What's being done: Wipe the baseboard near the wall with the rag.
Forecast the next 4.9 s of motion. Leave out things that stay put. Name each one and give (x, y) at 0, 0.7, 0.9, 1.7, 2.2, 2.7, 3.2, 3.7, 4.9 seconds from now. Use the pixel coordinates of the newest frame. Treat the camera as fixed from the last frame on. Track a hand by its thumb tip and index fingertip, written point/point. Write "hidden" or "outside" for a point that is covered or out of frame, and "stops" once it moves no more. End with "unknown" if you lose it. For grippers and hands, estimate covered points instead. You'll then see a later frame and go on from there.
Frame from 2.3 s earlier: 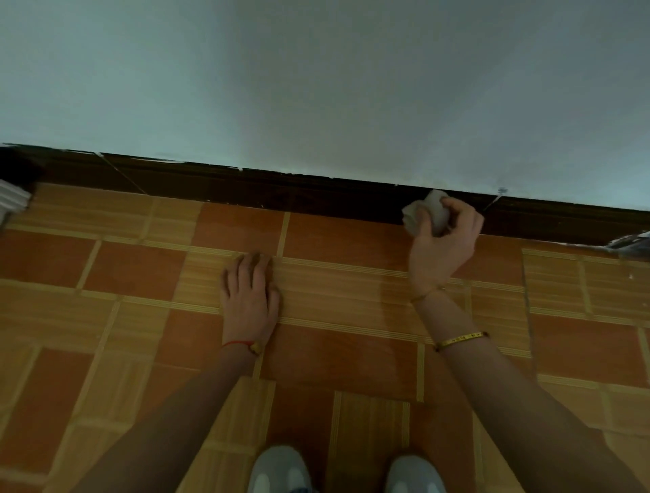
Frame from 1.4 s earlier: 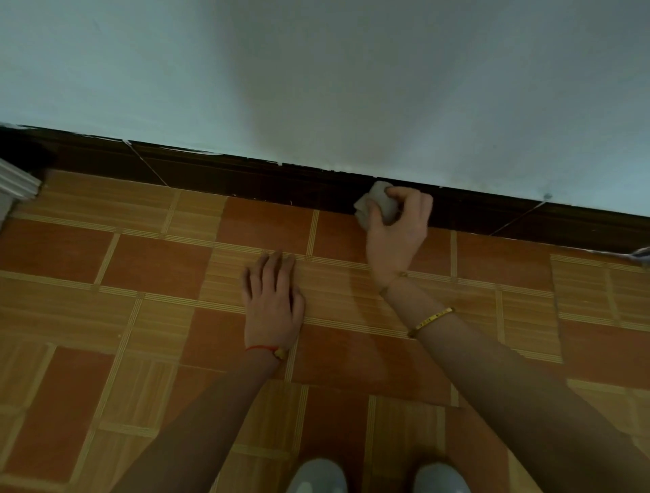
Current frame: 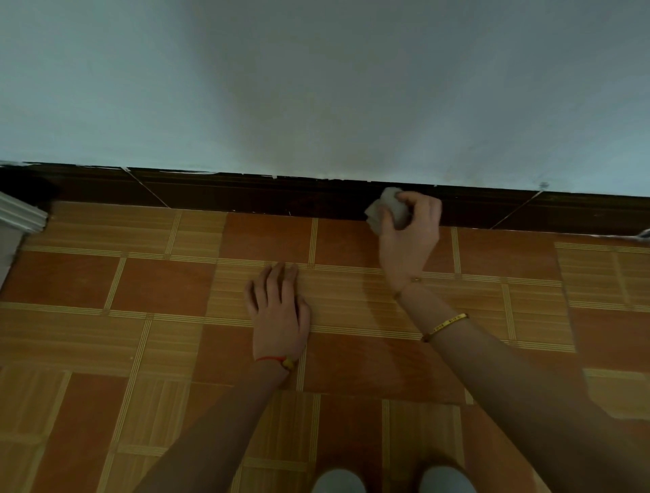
gray rag: (388, 211) (408, 233) (374, 232) (436, 237) (547, 243) (508, 242) (494, 238) (577, 244) (436, 236)
left hand: (299, 297)/(291, 270) (299, 296)/(290, 269) (299, 297)/(290, 270) (373, 287)/(368, 258) (386, 280)/(381, 255) (387, 280)/(382, 254) (387, 279)/(382, 254) (387, 279)/(382, 254) (329, 285)/(322, 261)
right hand: (385, 209)/(398, 198) (405, 237)/(410, 221) (370, 243)/(368, 227) (435, 252)/(432, 233) (536, 253)/(542, 236) (508, 258)/(506, 238) (490, 259)/(487, 238) (567, 256)/(578, 238) (428, 248)/(426, 228)

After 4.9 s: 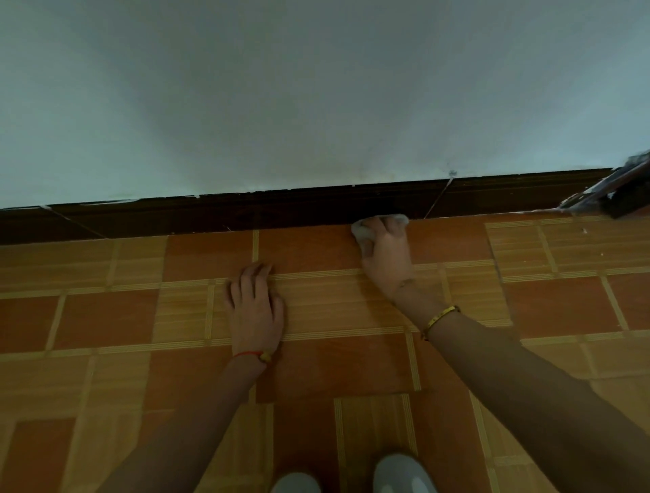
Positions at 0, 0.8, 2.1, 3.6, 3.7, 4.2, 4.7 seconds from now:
gray rag: (373, 231) (306, 211) (420, 202) (492, 209) (487, 210) (489, 219) (492, 206)
left hand: (272, 293)/(265, 270) (243, 298)/(235, 276) (330, 278)/(327, 253) (345, 284)/(335, 260) (353, 286)/(344, 261) (365, 287)/(358, 261) (397, 283)/(389, 257)
right hand: (366, 244)/(363, 224) (309, 206)/(323, 199) (424, 196)/(439, 192) (490, 210)/(507, 199) (489, 211)/(504, 200) (491, 222)/(507, 208) (493, 204)/(510, 195)

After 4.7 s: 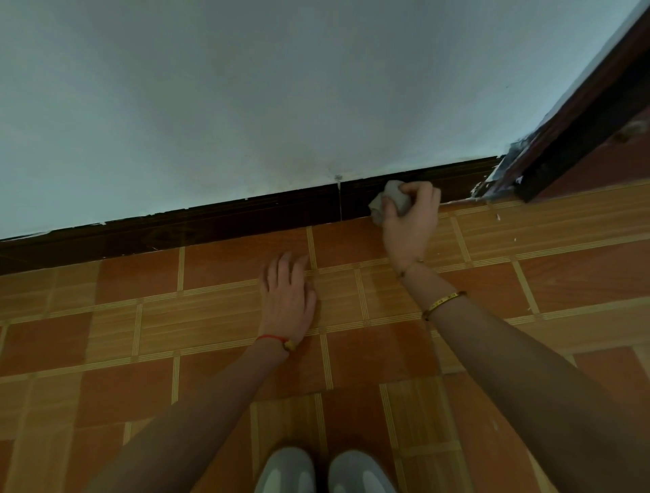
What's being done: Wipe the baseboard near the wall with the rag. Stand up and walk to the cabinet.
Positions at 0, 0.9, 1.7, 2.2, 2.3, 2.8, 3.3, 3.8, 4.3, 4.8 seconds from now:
gray rag: (390, 202) (437, 212) (360, 223) (395, 232) (380, 240) (363, 192) hidden hidden hidden hidden
left hand: (307, 285)/(303, 260) (302, 285)/(300, 261) (302, 285)/(301, 259) (301, 285)/(300, 260) (302, 286)/(301, 261) (204, 244)/(205, 222) unknown
right hand: (391, 200)/(404, 190) (433, 218)/(437, 202) (359, 237)/(354, 223) (389, 247)/(391, 230) (376, 257)/(375, 240) (362, 200)/(357, 176) unknown

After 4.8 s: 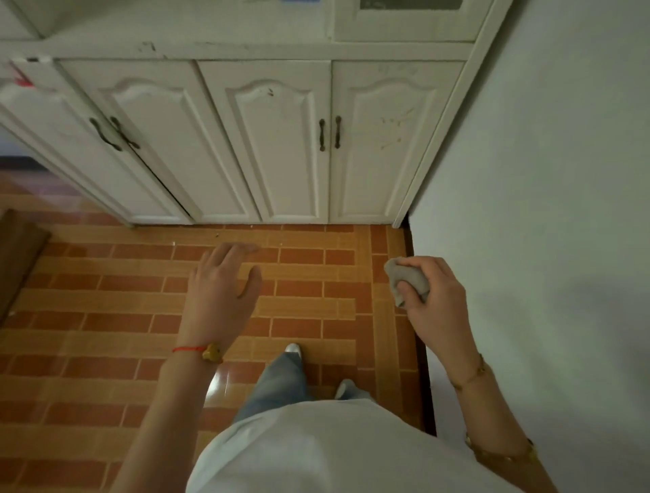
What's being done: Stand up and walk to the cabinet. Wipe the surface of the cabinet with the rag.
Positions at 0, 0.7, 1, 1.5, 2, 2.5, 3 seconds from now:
gray rag: (406, 280) (181, 177) (161, 148) (141, 30) outside outside outside
left hand: (255, 271)/(259, 251) (23, 199)/(26, 182) (11, 163)/(16, 151) (19, 27)/(23, 19) (47, 1)/outside (82, 16)/(90, 15) (81, 16)/(89, 12)
right hand: (400, 282)/(399, 261) (180, 180)/(172, 164) (157, 151)/(153, 138) (142, 35)/(134, 17) outside outside outside

